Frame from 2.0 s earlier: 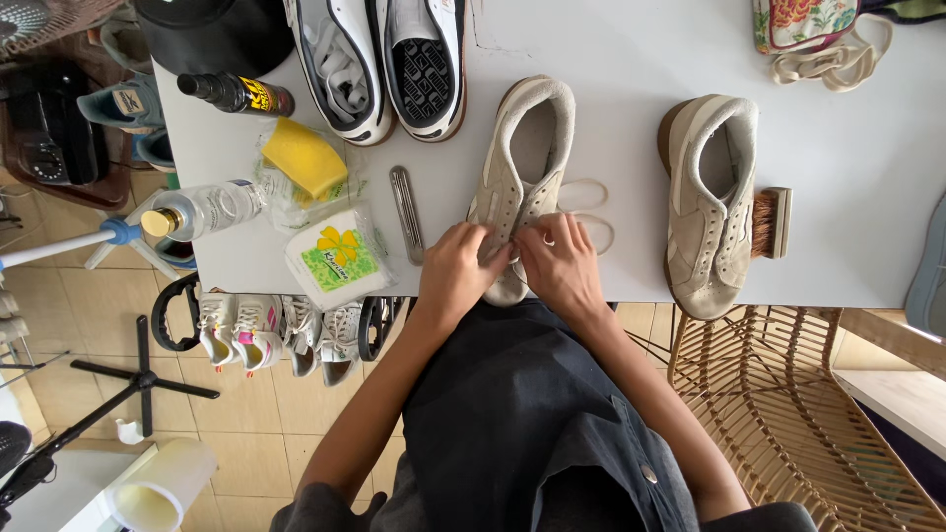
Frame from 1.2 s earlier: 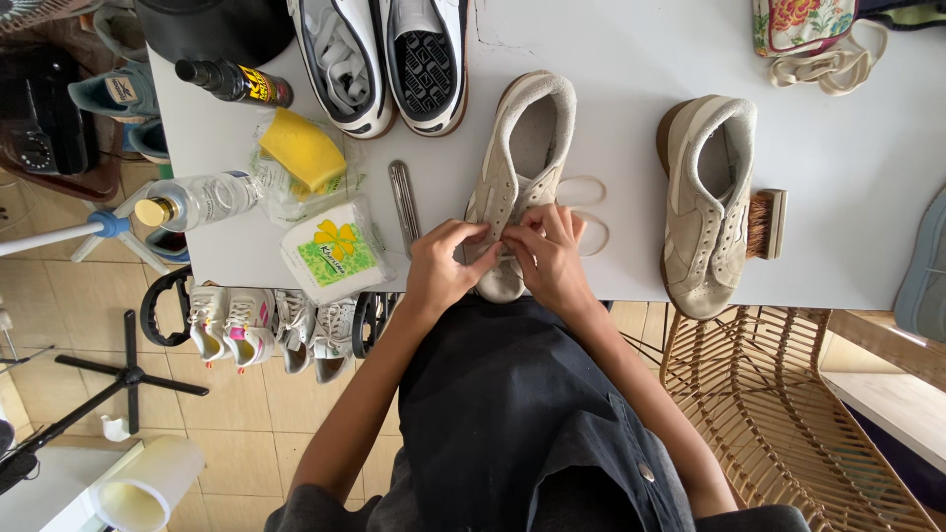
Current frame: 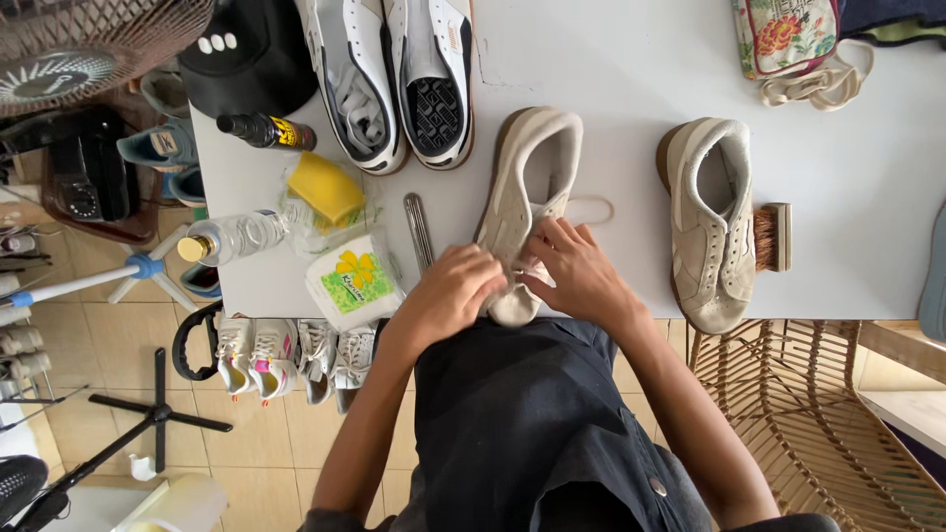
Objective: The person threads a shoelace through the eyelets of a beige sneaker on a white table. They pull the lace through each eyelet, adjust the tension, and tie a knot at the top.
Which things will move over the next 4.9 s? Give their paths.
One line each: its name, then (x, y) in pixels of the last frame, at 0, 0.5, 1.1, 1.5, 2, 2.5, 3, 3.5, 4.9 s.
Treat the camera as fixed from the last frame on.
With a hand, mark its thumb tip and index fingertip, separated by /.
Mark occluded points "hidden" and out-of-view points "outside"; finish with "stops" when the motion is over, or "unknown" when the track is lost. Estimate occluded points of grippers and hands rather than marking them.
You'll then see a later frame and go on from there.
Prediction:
cream flat shoelace: (513, 275) (504, 271) (510, 278) (502, 271) (507, 272) (498, 265) (504, 272) (505, 270) (512, 297)
left hand: (500, 283)/(500, 282) (489, 329)/(480, 270) (505, 263)/(483, 266) (437, 391)/(415, 387) (499, 268)/(484, 271) (474, 263)/(474, 261) (488, 270)/(475, 274) (487, 271)/(477, 273) (505, 373)/(514, 291)
right hand: (521, 280)/(531, 257) (517, 267)/(523, 259) (522, 247)/(521, 243) (527, 257)/(521, 234) (515, 267)/(516, 259) (505, 263)/(521, 267) (523, 257)/(530, 251) (516, 232)/(519, 215) (507, 357)/(500, 358)

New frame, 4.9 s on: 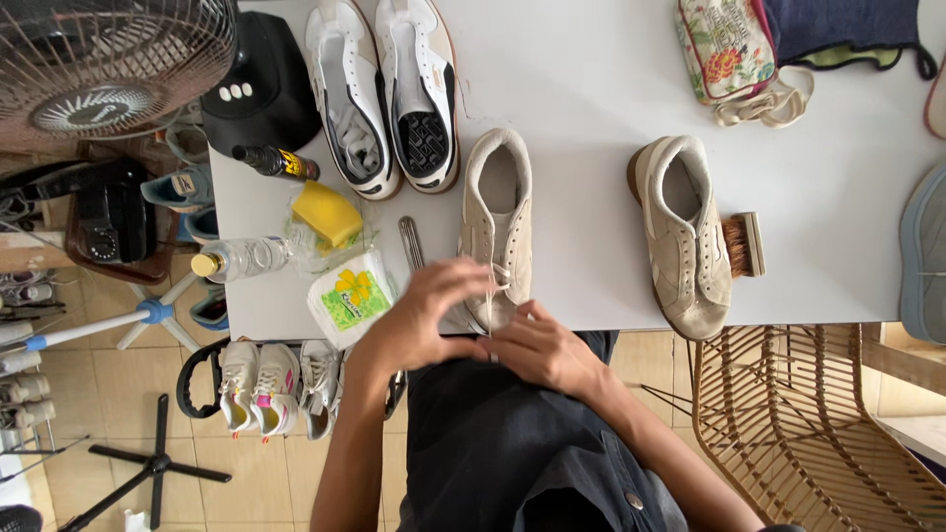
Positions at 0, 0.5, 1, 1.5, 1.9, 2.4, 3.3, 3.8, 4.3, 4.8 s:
cream flat shoelace: (494, 293) (475, 279) (475, 274) (475, 281) (481, 281) (501, 279) (503, 269) (512, 273) (503, 271) (500, 272)
left hand: (491, 364)/(496, 288) (442, 256)/(436, 255) (415, 260)/(411, 251) (432, 304)/(428, 308) (495, 329)/(493, 313) (500, 272)/(504, 271) (506, 256)/(499, 260) (502, 273)/(493, 263) (453, 294)/(442, 288) (461, 297)/(452, 294)
right hand: (491, 348)/(486, 351) (518, 367)/(511, 371) (507, 367)/(502, 363) (521, 317)/(518, 315) (495, 321)/(489, 318) (515, 277)/(507, 268) (526, 248)/(543, 228) (524, 285)/(534, 291) (604, 309)/(625, 311) (581, 272)/(587, 275)

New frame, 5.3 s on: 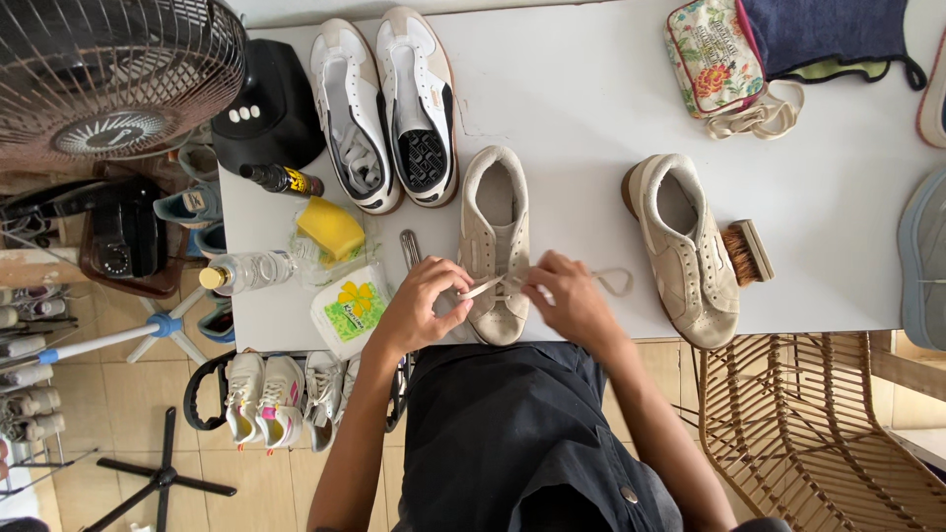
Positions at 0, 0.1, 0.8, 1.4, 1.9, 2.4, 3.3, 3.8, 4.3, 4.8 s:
beige suede sneaker: (495, 245) (495, 245) (499, 247) (500, 247) (500, 243) (498, 242) (488, 268) stops
cream flat shoelace: (503, 284) (504, 284) (511, 285) (512, 288) (515, 285) (519, 284) (506, 289) (506, 294) (525, 403) outside
left hand: (471, 302)/(463, 300) (474, 301)/(468, 298) (501, 258)/(510, 258) (503, 264)/(511, 266) (504, 277)/(506, 278) (499, 299)/(487, 286) (496, 284)/(476, 281) (434, 328)/(442, 343) (395, 341)/(409, 418) unknown
right hand: (521, 290)/(533, 292) (559, 298)/(569, 297) (520, 291)/(530, 289) (521, 286)/(525, 285) (530, 284)/(534, 280) (547, 289)/(551, 286) (520, 286)/(525, 281) (541, 306)/(538, 306) (626, 297)/(597, 290) unknown

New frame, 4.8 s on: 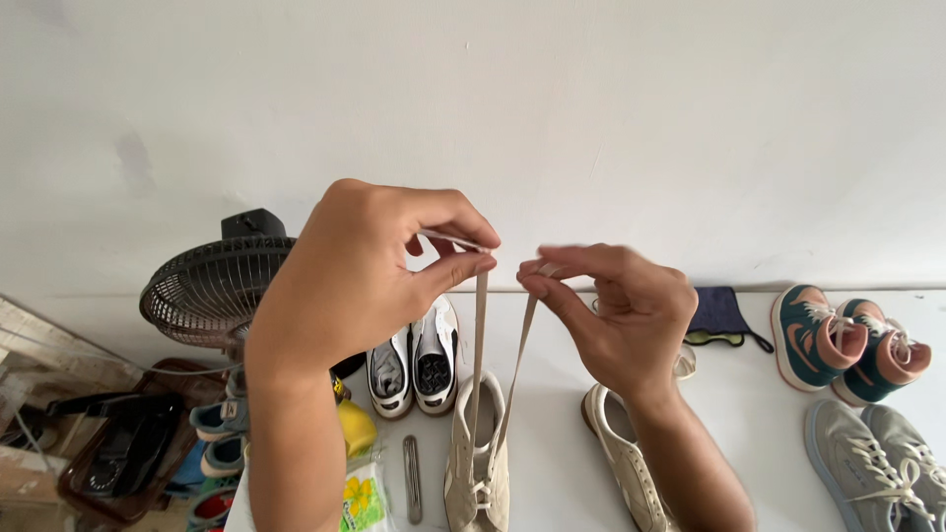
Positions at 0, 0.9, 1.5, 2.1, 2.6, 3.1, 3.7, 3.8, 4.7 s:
beige suede sneaker: (477, 461) (477, 461) (477, 461) (477, 461) (477, 461) (477, 461) (480, 442) stops
cream flat shoelace: (488, 429) (492, 409) (497, 407) (499, 394) (492, 439) (477, 464) (484, 475) (482, 478) (484, 484)
left hand: (498, 268)/(490, 256) (510, 294)/(502, 267) (509, 289)/(507, 271) (502, 272)/(511, 267) (478, 311)/(472, 303) outside (487, 433)/(483, 438) (487, 434)/(477, 443) (487, 473)/(479, 444)
right hand: (526, 282)/(547, 257) (568, 267)/(575, 264) (586, 266)/(584, 271) (585, 272)/(577, 275) (587, 280)/(583, 286) (578, 433)/(574, 429) (479, 510)/(484, 504) (476, 514)/(481, 509) (492, 478)/(490, 477)

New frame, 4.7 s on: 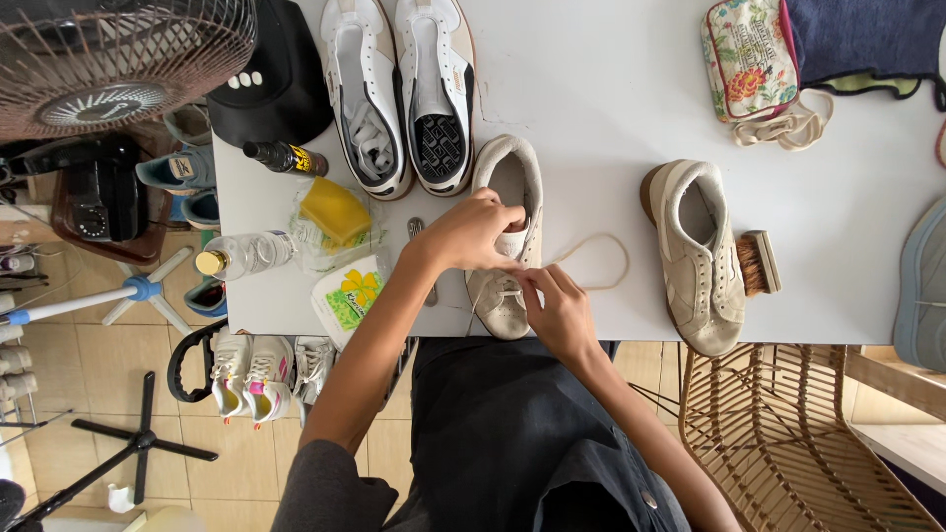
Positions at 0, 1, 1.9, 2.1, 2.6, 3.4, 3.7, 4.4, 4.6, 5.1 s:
cream flat shoelace: (513, 284) (514, 281) (516, 286) (516, 285) (506, 292) (493, 309) (503, 288) (513, 288) stops
left hand: (518, 273)/(509, 239) (524, 252)/(533, 230) (496, 268)/(542, 232) (504, 267)/(545, 234) (504, 265)/(534, 232) (473, 321)/(470, 330) (447, 351)/(420, 382) (507, 287)/(496, 280) (496, 291)/(488, 290) (474, 304)/(459, 308)
right hand: (523, 277)/(521, 277) (519, 266)/(525, 268) (526, 280)/(523, 278) (521, 277)/(522, 275) (510, 285)/(508, 282) (472, 336)/(478, 308) (532, 289)/(541, 290) (521, 304)/(537, 306) (522, 284)/(533, 285) (536, 286)/(538, 274)

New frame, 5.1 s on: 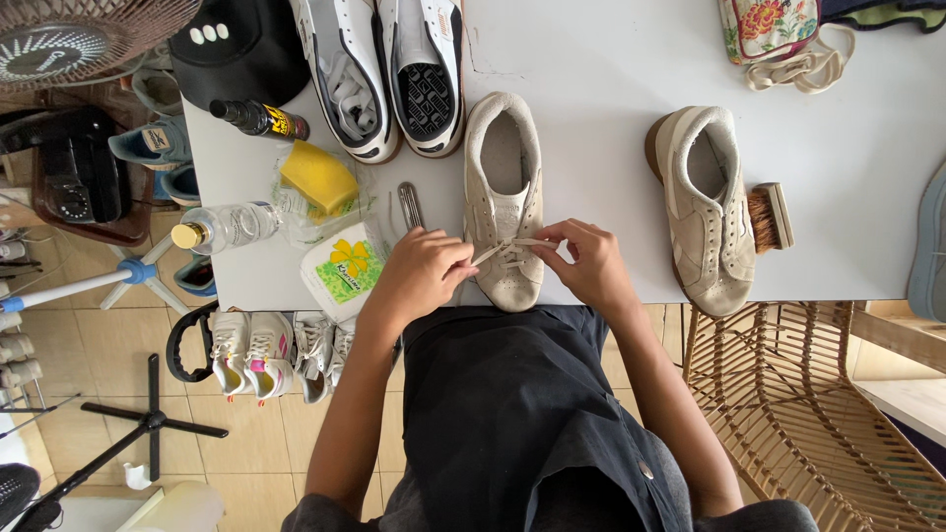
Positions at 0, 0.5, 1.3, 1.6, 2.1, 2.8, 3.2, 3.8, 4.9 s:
cream flat shoelace: (508, 248) (507, 248) (503, 289) (523, 253) (518, 253) (518, 244) (513, 244) (509, 250) (497, 261)
left hand: (471, 270)/(455, 275) (500, 280)/(476, 265) (489, 304)/(476, 320) (477, 282)/(470, 305) (491, 268)/(484, 284) (508, 253)/(486, 242) (501, 248)/(484, 236) (501, 246)/(482, 234) (469, 266)/(468, 270)
right hand: (535, 249)/(537, 236) (531, 260)/(532, 239) (520, 275)/(519, 300) (611, 211)/(612, 224) (545, 262)/(550, 262) (525, 246)/(530, 243) (506, 234)/(514, 236) (494, 237)/(500, 237) (505, 256)/(508, 239)

